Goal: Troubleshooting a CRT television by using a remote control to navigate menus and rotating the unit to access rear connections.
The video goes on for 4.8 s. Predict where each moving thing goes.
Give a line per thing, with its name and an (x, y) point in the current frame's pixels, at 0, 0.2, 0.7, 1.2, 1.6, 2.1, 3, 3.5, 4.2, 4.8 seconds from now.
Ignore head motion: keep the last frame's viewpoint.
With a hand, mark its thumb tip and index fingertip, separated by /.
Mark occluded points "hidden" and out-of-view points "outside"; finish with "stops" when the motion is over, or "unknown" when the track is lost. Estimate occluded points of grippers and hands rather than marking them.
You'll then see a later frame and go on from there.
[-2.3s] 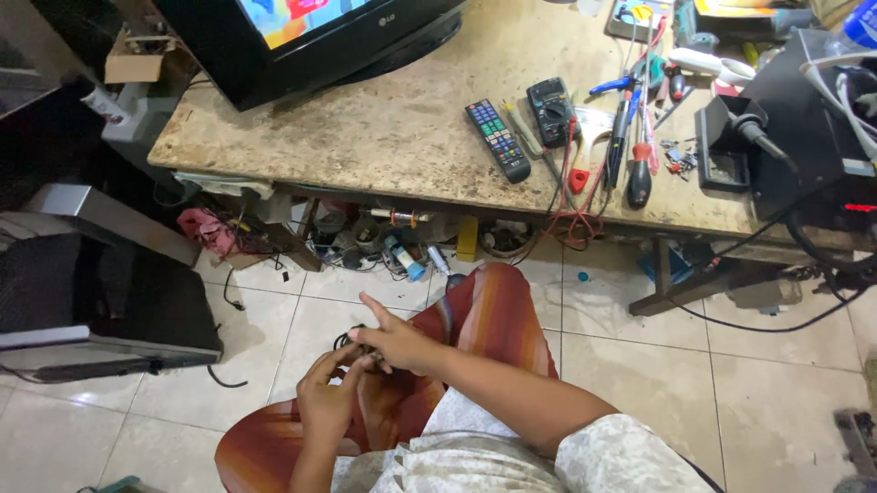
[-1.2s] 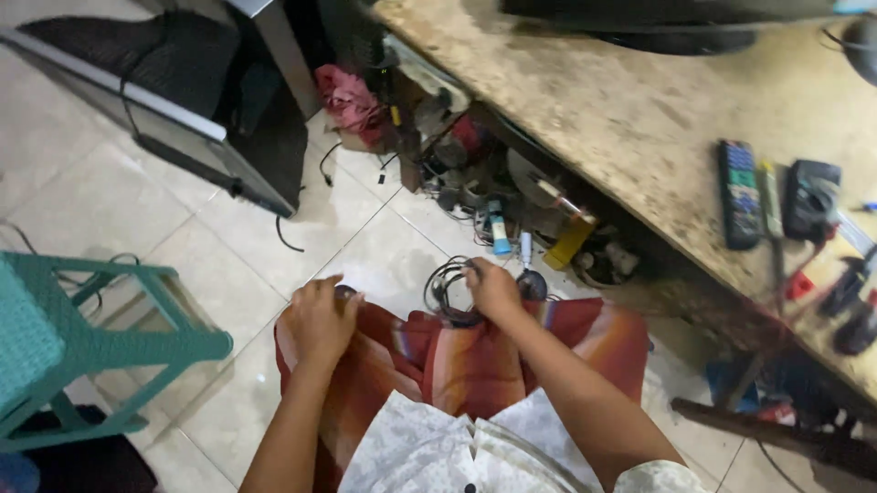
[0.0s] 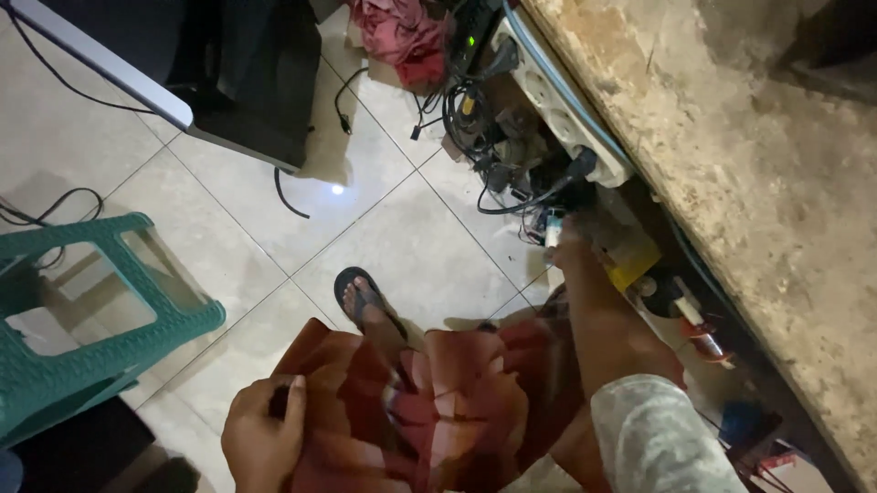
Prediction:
black LG CRT television: (839, 41) (839, 41) (839, 41) (839, 41) (839, 41) (839, 41) (839, 41) (839, 41) outside outside
left hand: (296, 388)/(289, 392) (302, 380)/(293, 383) (315, 354)/(304, 358) (354, 368)/(340, 351) (392, 374)/(368, 340) (369, 361)/(358, 334) (359, 356)/(349, 335) (574, 290)/(559, 222) (759, 14)/outside outside
right hand: (558, 236)/(562, 220) (515, 268)/(513, 272) (481, 334)/(485, 320) (631, 426)/(629, 399) (658, 443)/(665, 416) (668, 447)/(673, 424) (677, 459)/(677, 437) (667, 452)/(671, 426) (677, 457)/(678, 432) (667, 456)/(667, 432)

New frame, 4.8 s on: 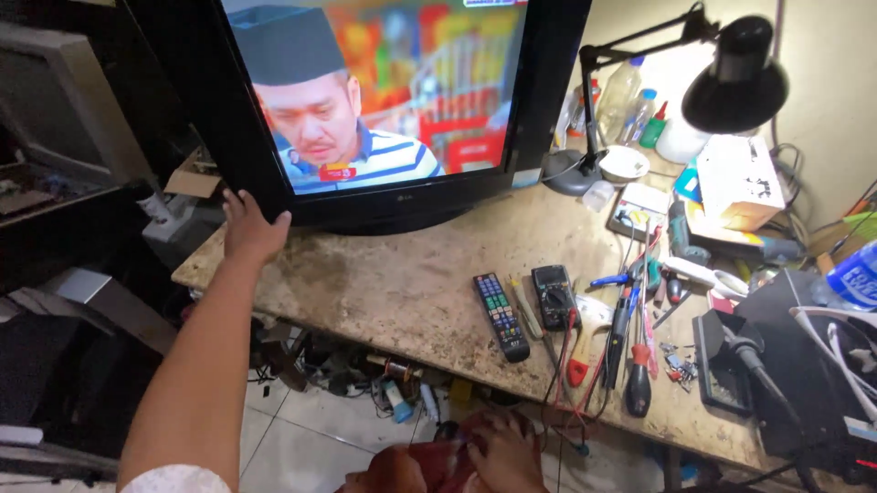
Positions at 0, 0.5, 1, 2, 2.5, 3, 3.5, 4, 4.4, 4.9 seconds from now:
black LG CRT television: (377, 110) (390, 127) stops
black remote control with colored buttons: (502, 316) (502, 316) (502, 316) (494, 284) (466, 268) (464, 276) stops
left hand: (284, 214)/(240, 193) (324, 262)/(295, 243) (326, 260)/(307, 251) (328, 267)/(315, 270) stops
right hand: (471, 448)/(474, 434) (480, 335)/(481, 315) (486, 321)/(504, 291) (491, 308)/(506, 270) (474, 263)/(465, 251) (470, 285)/(460, 260) (470, 287)/(460, 263) (474, 286)/(465, 265) stops

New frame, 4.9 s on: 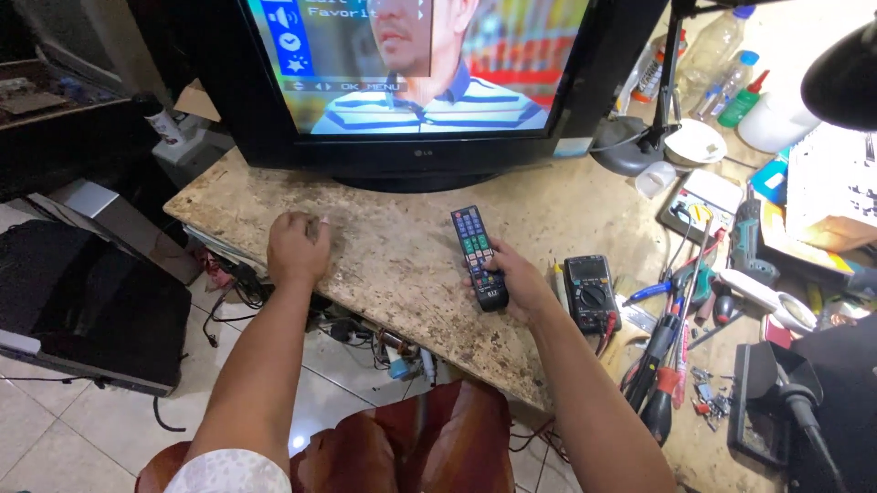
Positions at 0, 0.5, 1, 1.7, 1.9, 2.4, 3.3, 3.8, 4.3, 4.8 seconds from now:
right hand: (488, 266)/(481, 238) (483, 275)/(473, 239) (488, 264)/(476, 236) (486, 264)/(473, 236) (485, 266)/(474, 236) (485, 270)/(477, 242) (485, 269)/(475, 239) (484, 273)/(475, 240) (483, 270)/(475, 241) (464, 288)/(474, 246)

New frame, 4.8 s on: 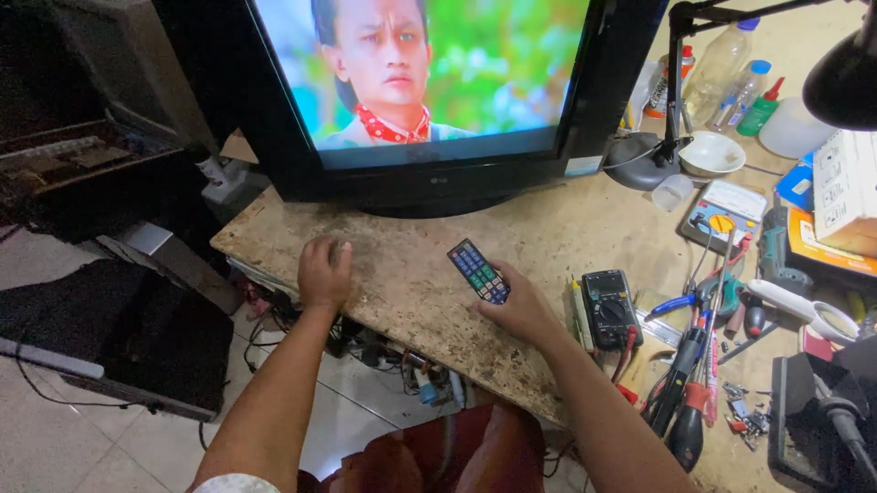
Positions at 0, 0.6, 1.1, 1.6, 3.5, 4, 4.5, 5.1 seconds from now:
black remote control with colored buttons: (482, 277) (483, 288) (492, 294) (487, 293) stops
left hand: (345, 241)/(334, 238) (201, 425)/(187, 410) outside outside unknown
right hand: (475, 304)/(484, 264) (482, 315)/(488, 275) (488, 316)/(499, 277) (481, 315)/(495, 280) (482, 317)/(493, 277) stops

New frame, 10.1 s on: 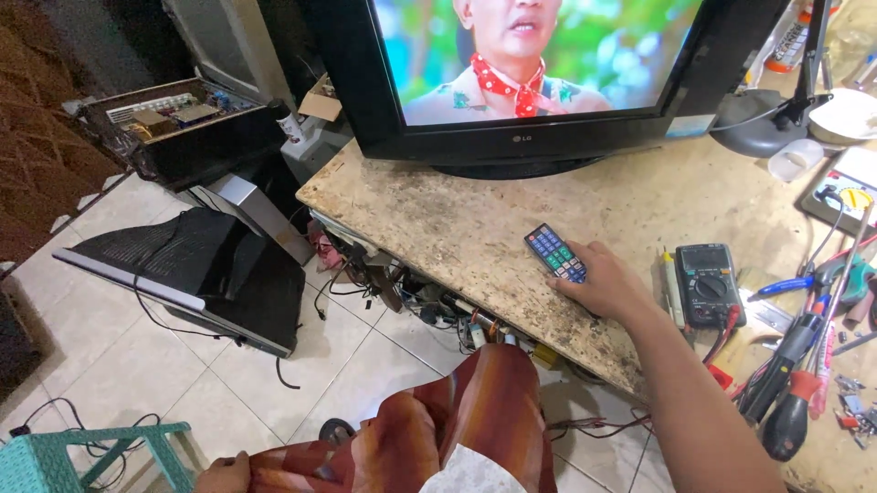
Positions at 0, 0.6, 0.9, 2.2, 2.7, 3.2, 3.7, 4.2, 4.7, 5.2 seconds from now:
black remote control with colored buttons: (559, 259) (558, 261) (559, 263) (561, 258) (561, 261) (558, 261) (558, 257) (557, 257) (570, 258) (573, 248)
right hand: (555, 282)/(569, 243) (553, 284)/(569, 244) (553, 286)/(569, 247) (555, 285)/(570, 245) (556, 286)/(571, 245) (558, 286)/(569, 248) (553, 282)/(569, 244) (554, 282)/(566, 241) (565, 282)/(580, 242) (563, 272)/(585, 235)

